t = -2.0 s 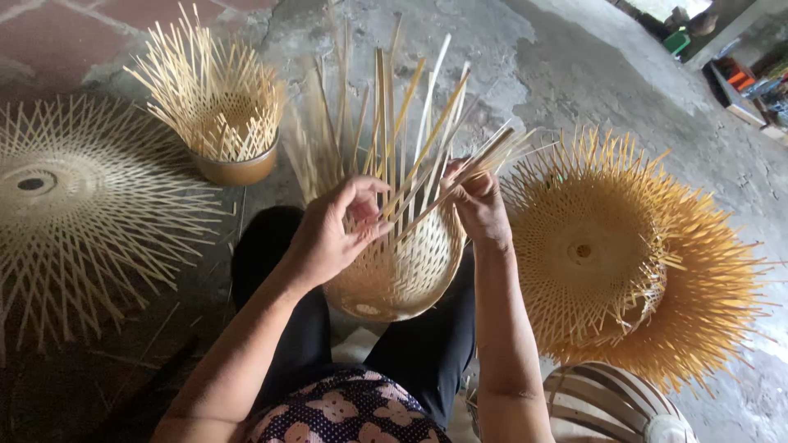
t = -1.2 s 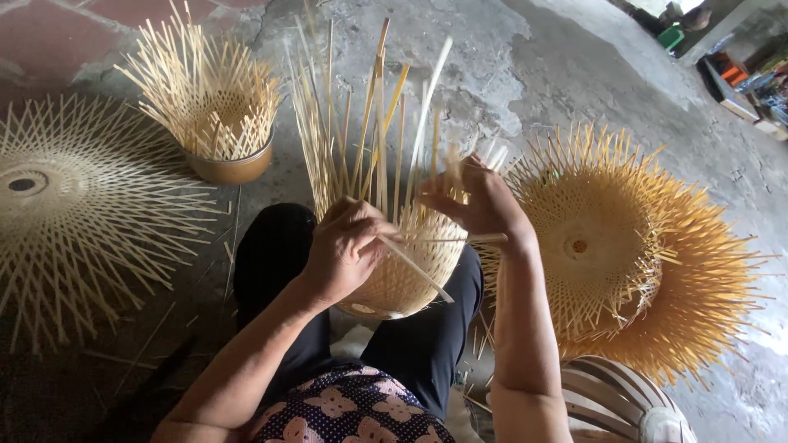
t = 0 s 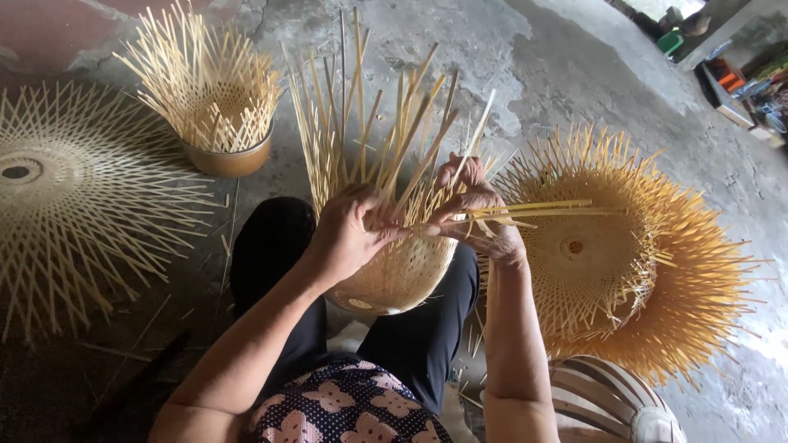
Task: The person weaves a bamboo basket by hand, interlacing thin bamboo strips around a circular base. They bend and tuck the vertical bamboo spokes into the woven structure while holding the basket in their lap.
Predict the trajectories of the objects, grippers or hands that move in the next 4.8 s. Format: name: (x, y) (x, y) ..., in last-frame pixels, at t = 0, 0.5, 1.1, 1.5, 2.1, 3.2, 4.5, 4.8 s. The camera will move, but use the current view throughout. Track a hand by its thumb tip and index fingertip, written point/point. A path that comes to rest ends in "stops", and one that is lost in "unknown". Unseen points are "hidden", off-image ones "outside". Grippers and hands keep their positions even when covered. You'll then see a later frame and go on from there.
left hand: (404, 234)/(386, 215) (407, 235)/(392, 224) (403, 236)/(403, 230) (399, 232)/(405, 210) (391, 231)/(396, 232) (391, 223)/(386, 222) (403, 236)/(398, 245) (401, 240)/(404, 237)
right hand: (426, 243)/(433, 225) (475, 215)/(450, 180) (433, 185)/(439, 171) (440, 188)/(456, 153) (420, 209)/(429, 198) (429, 186)/(432, 179) (419, 200)/(433, 183) (414, 199)/(426, 184)

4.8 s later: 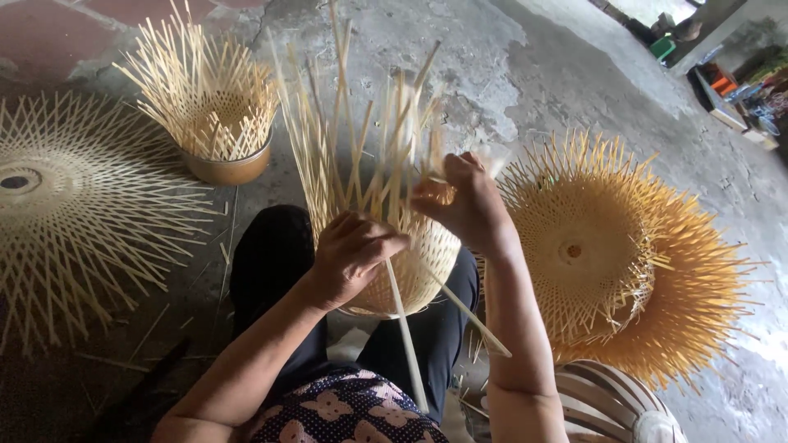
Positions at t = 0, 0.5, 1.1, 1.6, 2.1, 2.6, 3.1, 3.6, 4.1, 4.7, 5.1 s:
left hand: (401, 244)/(404, 241) (407, 246)/(410, 241) (404, 235)/(390, 226) (365, 201)/(369, 166) (395, 218)/(396, 181) (402, 228)/(401, 187) (411, 238)/(408, 229) (406, 239)/(415, 243) (405, 239)/(416, 241) (405, 238)/(407, 239) (411, 232)/(396, 221)
right hand: (413, 203)/(425, 189) (409, 216)/(423, 197) (427, 211)/(434, 192) (455, 200)/(466, 184) (442, 178)/(442, 167) (440, 178)/(443, 177) (445, 192)/(461, 196) (429, 205)/(437, 182) (418, 216)/(433, 193) (421, 220)/(432, 188) (452, 201)/(463, 178)

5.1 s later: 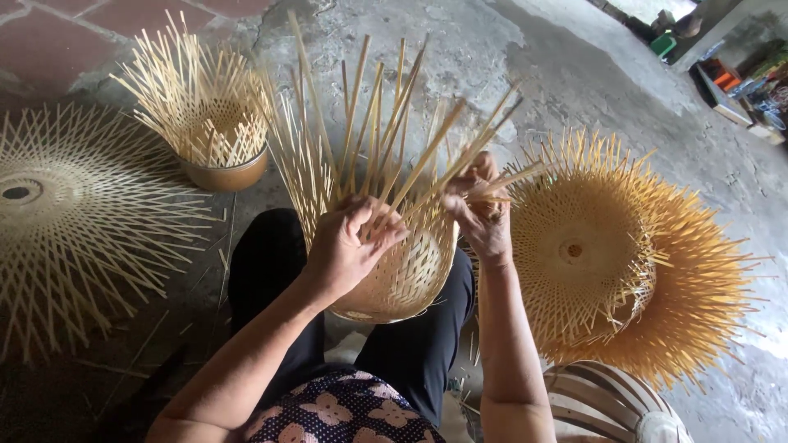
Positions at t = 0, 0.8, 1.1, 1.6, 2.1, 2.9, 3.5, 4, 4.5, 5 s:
left hand: (404, 232)/(389, 221) (409, 229)/(413, 213) (408, 236)/(414, 234) (396, 248)/(398, 245) (405, 247)/(404, 253) (406, 239)/(404, 231) (397, 253)/(408, 245) (391, 246)/(403, 241) (402, 239)/(395, 227) (400, 239)/(393, 232)
right hand: (445, 200)/(455, 177) (443, 182)/(474, 141) (434, 199)/(434, 189) (415, 207)/(427, 192) (399, 218)/(414, 179) (450, 187)/(457, 182) (437, 204)/(452, 163) (421, 219)/(432, 193) (420, 237)/(428, 220) (438, 192)/(447, 186)

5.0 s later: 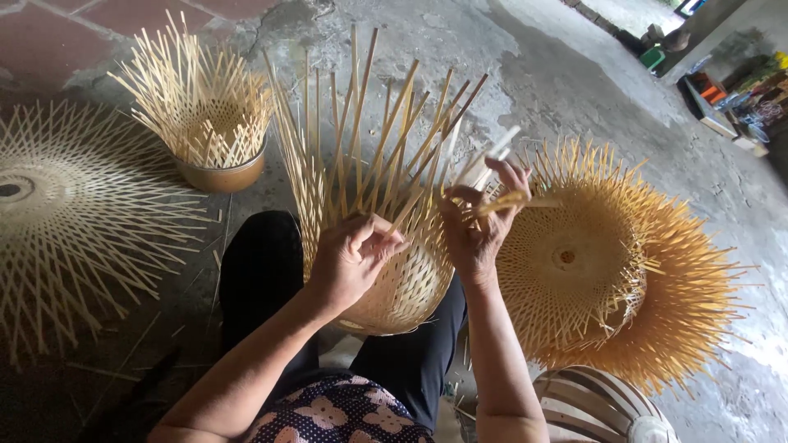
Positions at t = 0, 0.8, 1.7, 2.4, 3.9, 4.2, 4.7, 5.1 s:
left hand: (401, 242)/(395, 236) (381, 229)/(378, 211) (395, 252)/(390, 221) (387, 250)/(392, 252) (397, 225)/(387, 222) (407, 240)/(391, 237) (406, 243)/(393, 241) (391, 248)/(396, 238)
right hand: (440, 197)/(449, 191) (469, 203)/(473, 192) (432, 201)/(434, 184) (413, 229)/(421, 208) (429, 198)/(433, 197) (426, 198)/(431, 200) (427, 201)/(431, 197) (424, 201)/(451, 152)

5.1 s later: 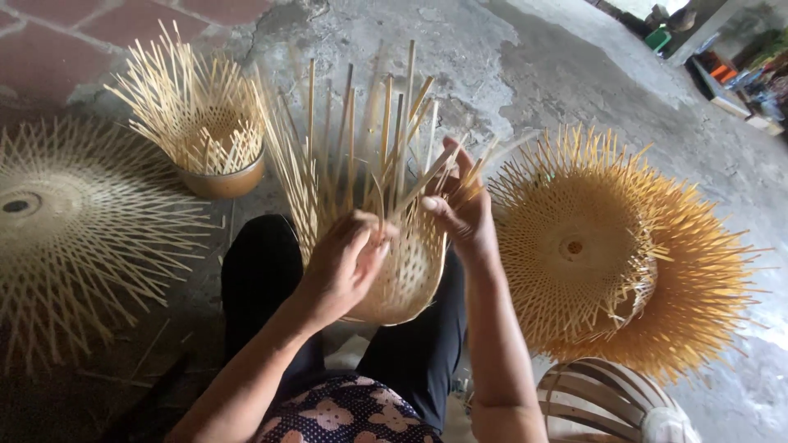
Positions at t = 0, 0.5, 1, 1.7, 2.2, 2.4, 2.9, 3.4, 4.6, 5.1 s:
left hand: (386, 247)/(391, 237) (379, 254)/(385, 257) (380, 255)/(389, 253) (393, 246)/(376, 239) (358, 219)/(347, 189) (371, 228)/(369, 222) (387, 241)/(375, 220) (395, 256)/(384, 246) (390, 251)/(385, 252) (392, 247)/(376, 237)
right hand: (418, 199)/(443, 149) (411, 213)/(417, 184) (397, 231)/(399, 203) (412, 228)/(424, 206) (466, 195)/(453, 175) (467, 195)/(464, 201) (432, 178)/(435, 182) (425, 204)/(432, 172) (403, 229)/(410, 204) (412, 250)/(416, 226)

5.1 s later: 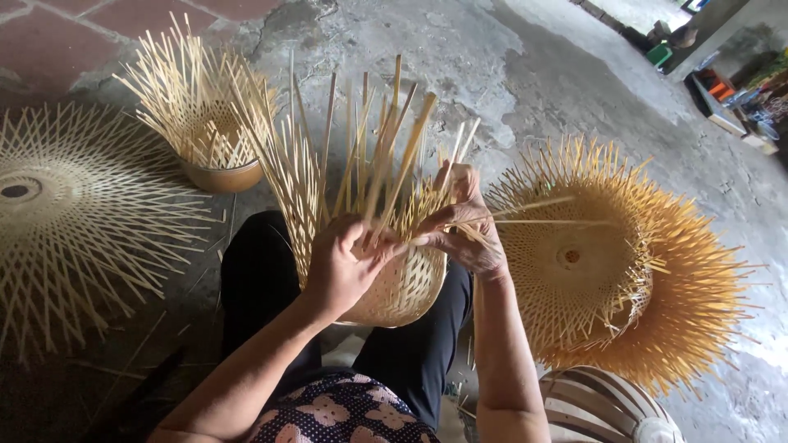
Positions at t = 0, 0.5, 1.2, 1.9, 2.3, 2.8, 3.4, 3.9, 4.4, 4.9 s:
left hand: (398, 247)/(383, 236) (395, 246)/(390, 238) (394, 254)/(401, 255) (394, 256)/(403, 253) (396, 247)/(389, 238) (397, 247)/(386, 239) (396, 249)/(390, 244) (403, 256)/(404, 239) (395, 264)/(409, 258) (395, 256)/(405, 252)
right hand: (419, 251)/(424, 227) (474, 181)/(454, 182) (424, 211)/(432, 190) (419, 233)/(422, 208) (417, 241)/(422, 223) (429, 195)/(430, 189) (435, 208)/(444, 174) (442, 206)/(436, 182) (420, 220)/(438, 199) (430, 217)/(435, 202)

